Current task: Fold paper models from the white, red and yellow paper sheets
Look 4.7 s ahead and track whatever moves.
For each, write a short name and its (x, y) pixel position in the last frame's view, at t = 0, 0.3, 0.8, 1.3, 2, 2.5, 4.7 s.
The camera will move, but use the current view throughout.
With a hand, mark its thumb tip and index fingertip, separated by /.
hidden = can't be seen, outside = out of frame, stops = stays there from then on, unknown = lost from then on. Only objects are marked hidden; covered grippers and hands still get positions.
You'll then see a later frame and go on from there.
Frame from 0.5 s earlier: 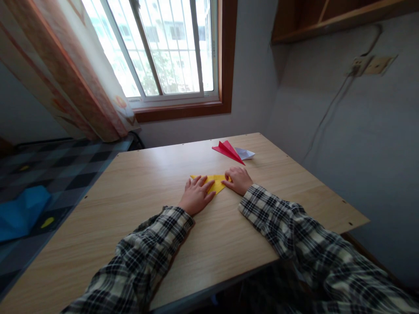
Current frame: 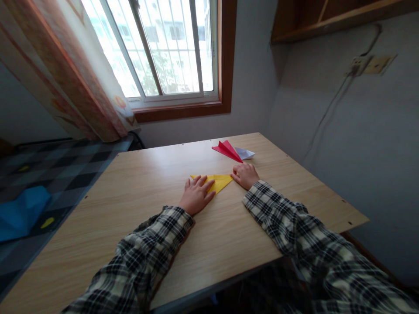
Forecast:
yellow paper sheet: (216, 182) (216, 182) (217, 183) (215, 179) (211, 170) (213, 173) (216, 174)
right hand: (231, 174)/(235, 175) (235, 172)/(238, 172) (225, 177)/(226, 176) (227, 179)/(228, 179) (220, 180)/(225, 178) (222, 176)/(218, 171) (218, 173)/(217, 169)

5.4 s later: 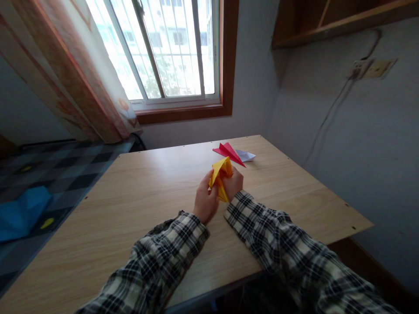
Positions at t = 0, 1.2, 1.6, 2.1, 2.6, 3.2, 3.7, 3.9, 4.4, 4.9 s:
yellow paper sheet: (221, 176) (211, 180) (206, 190) (207, 192) (209, 186) (211, 181) (209, 178) (208, 177) (212, 182) (216, 183)
left hand: (217, 183)/(215, 170) (201, 182)/(207, 172) (200, 175)/(201, 180) (202, 178)/(201, 181) (200, 176)/(201, 182) (199, 174)/(200, 180) (210, 183)/(210, 180) (209, 182)/(209, 181) (206, 185)/(208, 179) (211, 192)/(211, 183)
right hand: (218, 172)/(220, 171) (226, 178)/(217, 174) (219, 184)/(210, 181) (213, 181)/(210, 177) (215, 177)/(216, 179) (221, 171)/(220, 174) (221, 170)/(221, 172) (219, 172)/(220, 172) (221, 177)/(220, 177) (225, 176)/(221, 175)

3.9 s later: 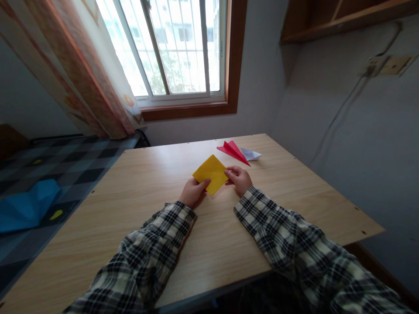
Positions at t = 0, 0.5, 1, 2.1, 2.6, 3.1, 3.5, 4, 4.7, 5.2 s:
yellow paper sheet: (212, 174) (216, 180) (219, 181) (220, 181) (220, 182) (221, 184) stops
left hand: (213, 180)/(213, 179) (210, 183)/(212, 177) (215, 190)/(215, 181) (215, 191)/(215, 181) (216, 190)/(215, 181) (217, 193)/(218, 183) (215, 199)/(219, 185) (215, 201)/(218, 185) (215, 197)/(218, 185) (220, 194)/(218, 186)
right hand: (223, 170)/(224, 170) (225, 175)/(224, 175) (229, 174)/(225, 173) (228, 173)/(226, 175) (230, 175)/(227, 176) (232, 181)/(225, 179) (234, 182)/(226, 181) (235, 186)/(227, 184) (226, 181)/(227, 179) (225, 182)/(227, 179)

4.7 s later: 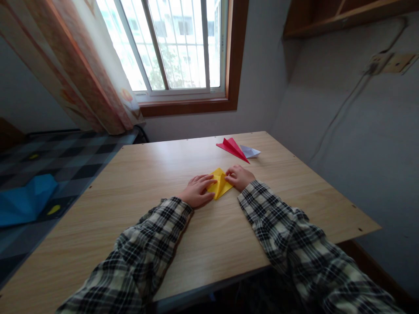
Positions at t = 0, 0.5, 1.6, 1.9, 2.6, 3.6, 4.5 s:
left hand: (214, 193)/(216, 182) (219, 191)/(217, 183) (222, 192)/(217, 178) (209, 181)/(210, 179) (207, 183)/(215, 181) (208, 184)/(214, 178) (204, 181)/(211, 179)
right hand: (225, 177)/(226, 176) (224, 179)/(226, 176) (225, 176)/(225, 176) (220, 185)/(216, 182) (222, 188)/(219, 187) (225, 181)/(225, 179) (226, 185)/(227, 185)

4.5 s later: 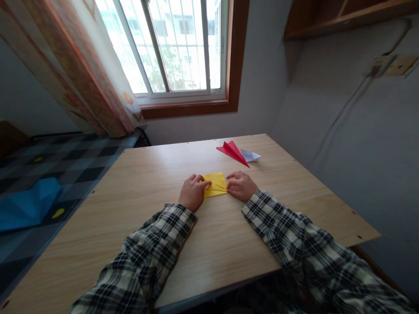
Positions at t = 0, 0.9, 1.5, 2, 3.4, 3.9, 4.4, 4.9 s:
right hand: (227, 190)/(228, 190) (225, 185)/(222, 183) (228, 195)/(226, 187) (232, 184)/(228, 185) (228, 179)/(227, 182) (229, 179)/(225, 178) (231, 180)/(225, 176) (227, 180)/(223, 177)

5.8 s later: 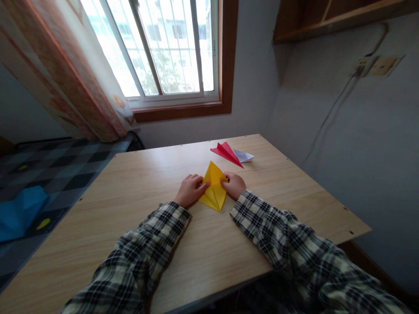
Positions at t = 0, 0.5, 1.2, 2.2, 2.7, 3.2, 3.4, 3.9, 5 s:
left hand: (209, 184)/(203, 190) (206, 183)/(204, 190) (205, 182)/(203, 189) (204, 185)/(205, 186) (208, 191)/(210, 186) (210, 192)/(213, 185) (214, 199)/(213, 185) (215, 206)/(214, 185) (216, 208)/(214, 185)
right hand: (221, 181)/(218, 180) (225, 173)/(219, 175) (218, 183)/(216, 178) (216, 186)/(219, 181) (217, 186)/(214, 182) (217, 186)/(214, 183) (217, 186)/(214, 183) (216, 181)/(211, 177) (214, 175)/(213, 168)

